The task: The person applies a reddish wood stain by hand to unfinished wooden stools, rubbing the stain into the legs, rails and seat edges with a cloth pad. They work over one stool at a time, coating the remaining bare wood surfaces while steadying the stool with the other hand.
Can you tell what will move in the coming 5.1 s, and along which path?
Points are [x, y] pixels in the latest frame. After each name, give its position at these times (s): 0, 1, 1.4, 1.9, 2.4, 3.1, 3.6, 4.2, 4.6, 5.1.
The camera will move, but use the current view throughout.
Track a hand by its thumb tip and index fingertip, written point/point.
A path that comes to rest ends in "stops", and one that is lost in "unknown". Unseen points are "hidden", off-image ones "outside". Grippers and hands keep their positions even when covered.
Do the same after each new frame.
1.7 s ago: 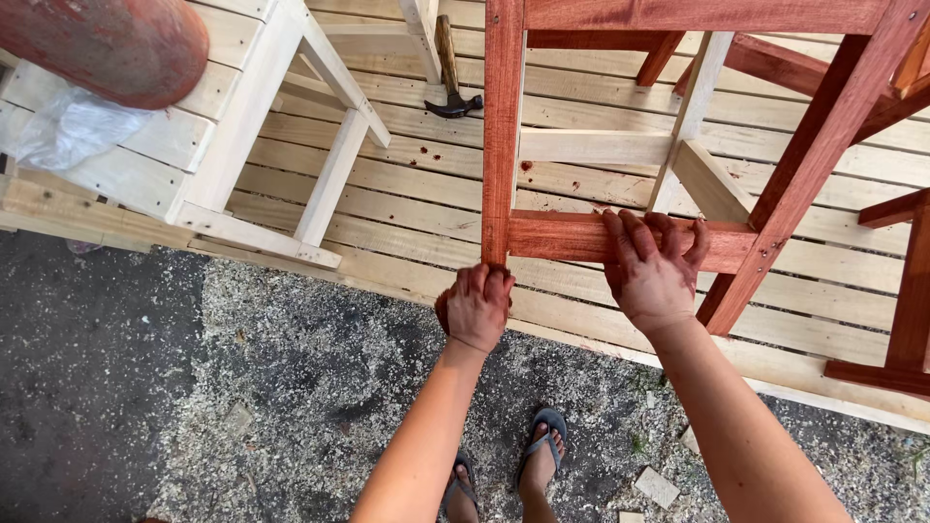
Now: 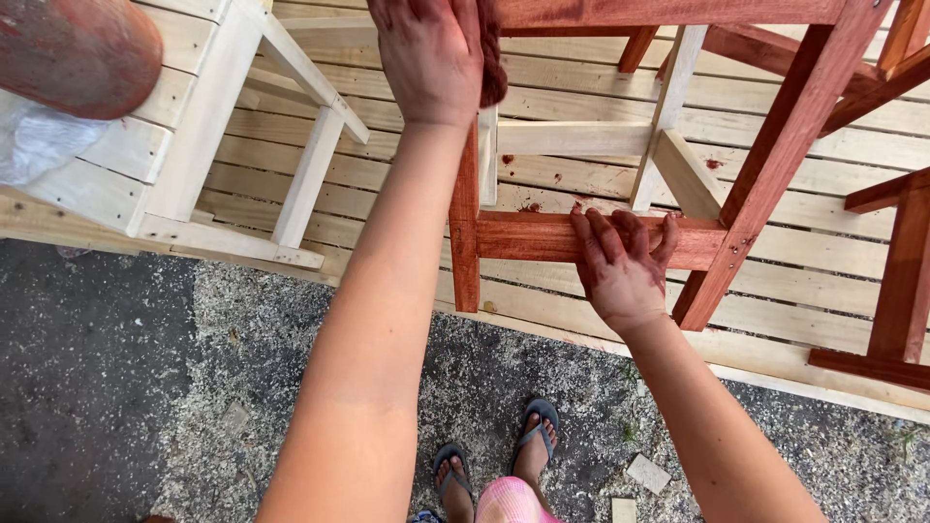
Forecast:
partly stained wooden stool: [618, 116] [626, 101] [626, 101] [626, 101] [627, 139] [553, 124] [495, 97] [600, 84] [586, 86] [636, 28]
stain-soaked cloth: hidden [441, 287] [560, 245] [625, 198] [632, 214] [645, 166] [680, 154] [796, 86] [856, 93] [636, 9]
right hand: [581, 255]/[577, 213] [564, 256]/[576, 201] [606, 202]/[546, 194] [696, 148]/[644, 139] [689, 192]/[672, 142] [707, 143]/[670, 88] [721, 115]/[671, 98] [821, 33]/[771, 25] outside/[917, 10] [643, 4]/outside

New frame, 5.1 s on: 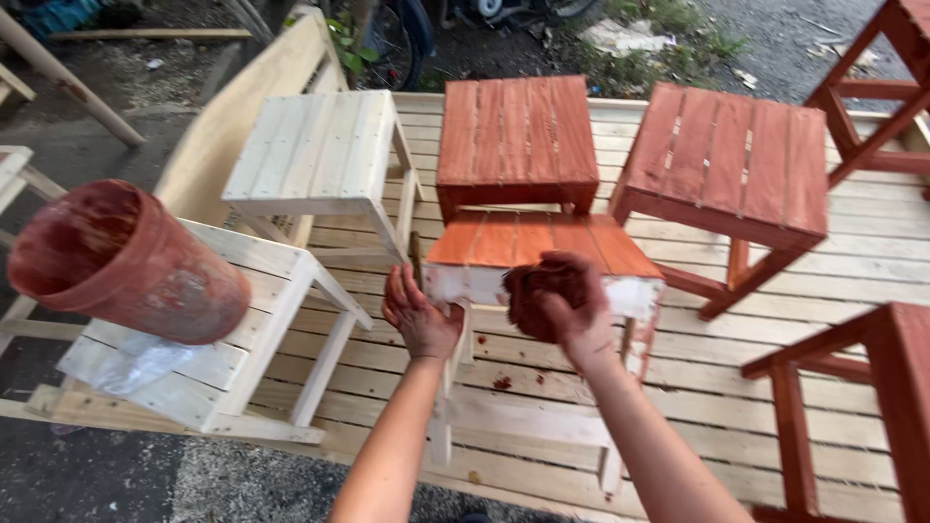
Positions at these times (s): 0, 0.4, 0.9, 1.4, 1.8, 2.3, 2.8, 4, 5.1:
stain-soaked cloth: [541, 299] [498, 278] [691, 311] [466, 296] [573, 302] [552, 297] [580, 303] [701, 300] [713, 302]
left hand: [459, 300]/[406, 266] [467, 294]/[412, 266] [469, 312]/[418, 267] [471, 298]/[420, 269] [470, 317]/[419, 273] stops
right hand: [544, 296]/[553, 262] [449, 310]/[449, 282] [640, 312]/[653, 307] [445, 316]/[446, 280] [552, 305]/[565, 291] [532, 287]/[535, 276] [556, 289]/[567, 294] [688, 275]/[697, 296] [692, 280]/[700, 289]

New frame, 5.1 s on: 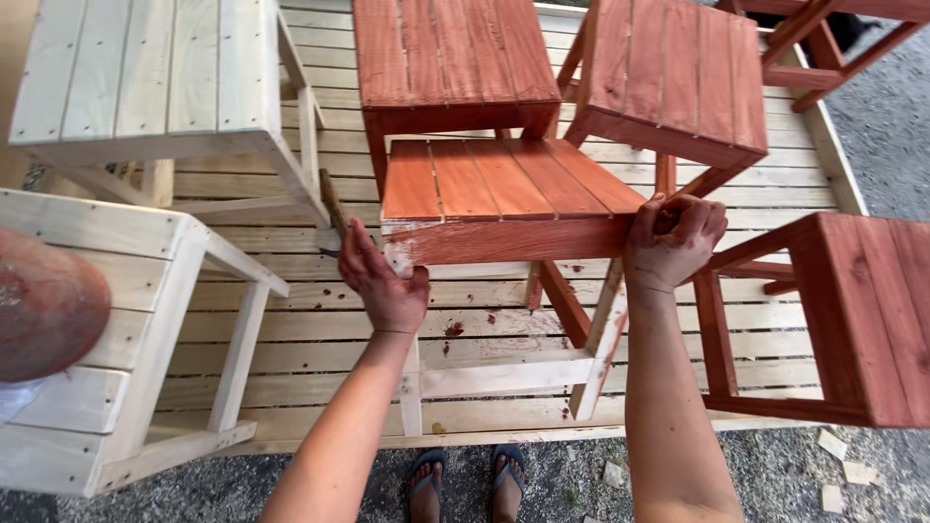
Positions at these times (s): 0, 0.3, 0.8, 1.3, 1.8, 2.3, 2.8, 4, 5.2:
partly stained wooden stool: [509, 266] [513, 262] [513, 259] [516, 258] [519, 256] [513, 266] [509, 270] [499, 268] [478, 255]
stain-soaked cloth: [671, 221] [392, 231] [571, 228] [376, 224] [379, 229] [389, 235] [659, 250] [694, 265] [585, 390]
left hand: [420, 261]/[355, 220] [420, 250]/[369, 222] [426, 262]/[349, 226] [424, 258]/[360, 228] [431, 250]/[378, 223] [421, 249]/[367, 223] [419, 264]/[346, 230] [411, 258]/[328, 231] [391, 292]/[333, 278]
right hand: [651, 200]/[660, 209] [373, 230]/[378, 223] [539, 207]/[550, 209] [343, 228]/[347, 216] [359, 235]/[364, 222] [353, 258]/[352, 244] [644, 226]/[654, 233] [687, 238]/[696, 249] [571, 378]/[583, 382]

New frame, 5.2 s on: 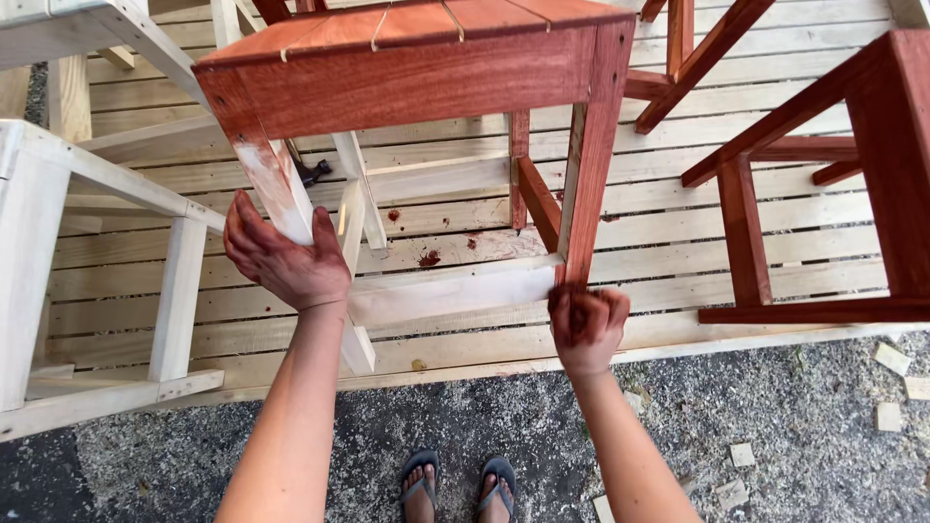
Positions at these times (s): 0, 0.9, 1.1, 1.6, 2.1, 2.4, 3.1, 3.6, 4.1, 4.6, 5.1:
partly stained wooden stool: [429, 153] [437, 166] [439, 163] [439, 157] [438, 157] [450, 161] [450, 158] stops
stain-soaked cloth: [581, 309] [636, 93] [603, 221] [591, 328] [669, 10] [628, 192] [632, 260] [390, 85] [376, 102] [726, 59] [370, 76]
left hand: [324, 207]/[241, 193] [339, 213]/[265, 194] [338, 216]/[263, 196] [338, 212]/[264, 190] [341, 212]/[277, 193] [345, 211]/[276, 193] [342, 206]/[275, 185] [336, 219]/[297, 194] stops
right hand: [564, 297]/[578, 301] [617, 56]/[634, 76] [597, 192]/[605, 205] [584, 305]/[596, 309] outside [626, 159]/[637, 175] [632, 237]/[639, 247] [362, 51]/[383, 61] [330, 106]/[341, 92] [735, 26]/[741, 46] [330, 55]/[348, 59]

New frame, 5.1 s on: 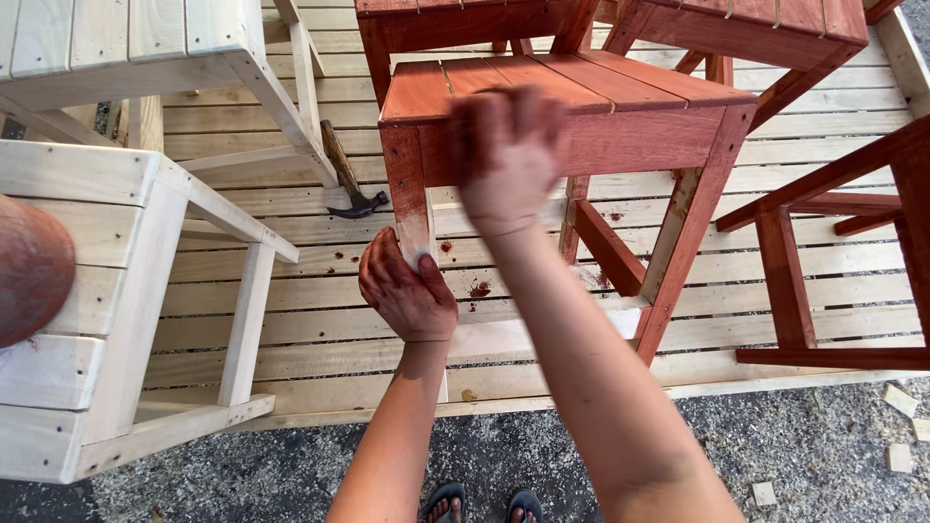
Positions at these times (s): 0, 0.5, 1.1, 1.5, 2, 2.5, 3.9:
partly stained wooden stool: [545, 200] [538, 198] [535, 205] [524, 211] [535, 196] [548, 197] [557, 212]
stain-soaked cloth: [491, 131] [439, 164] [709, 182] [643, 359] [626, 374] [443, 221] [451, 259]
left hand: [427, 257]/[389, 233] [424, 262]/[386, 236] [415, 259]/[380, 232] [409, 254]/[376, 227] [412, 238]/[379, 212] [408, 233]/[378, 200] [428, 249]/[401, 217]
right hand: [457, 111]/[475, 116] [416, 185]/[403, 174] [695, 153]/[714, 167] [640, 334]/[651, 337] [640, 354]/[644, 337] [462, 183]/[452, 168] [455, 219]/[449, 207]

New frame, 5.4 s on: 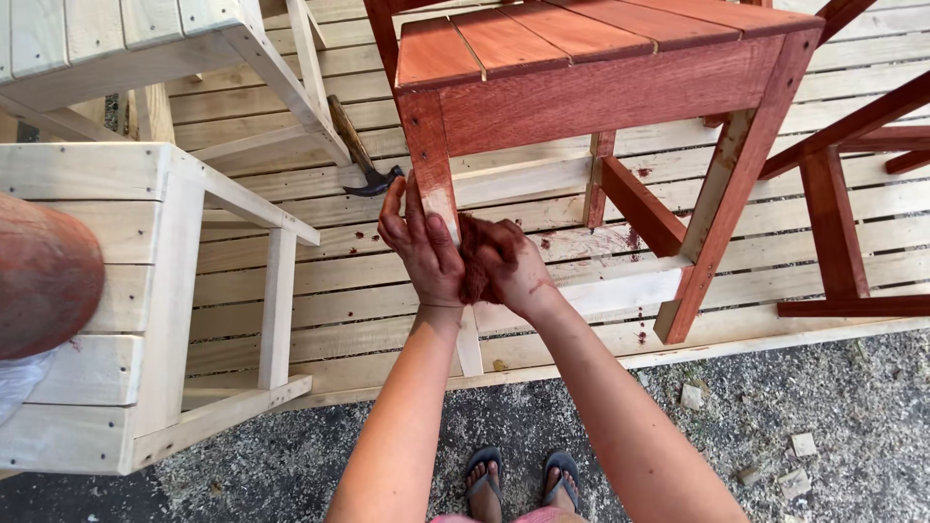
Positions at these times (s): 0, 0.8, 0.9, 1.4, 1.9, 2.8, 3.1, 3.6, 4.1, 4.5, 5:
stain-soaked cloth: [482, 259] [470, 259] [483, 282] [513, 273] [511, 273] [599, 302] [519, 299] [517, 297] [524, 296] [529, 299] [526, 288]
right hand: [474, 254]/[466, 229] [466, 261]/[456, 232] [472, 288]/[465, 260] [492, 272]/[511, 246] [510, 215]/[519, 229] [636, 300]/[629, 258] [500, 343]/[481, 320] [528, 329]/[493, 319] [500, 319]/[479, 293] [535, 295]/[505, 288] [517, 317]/[488, 277]

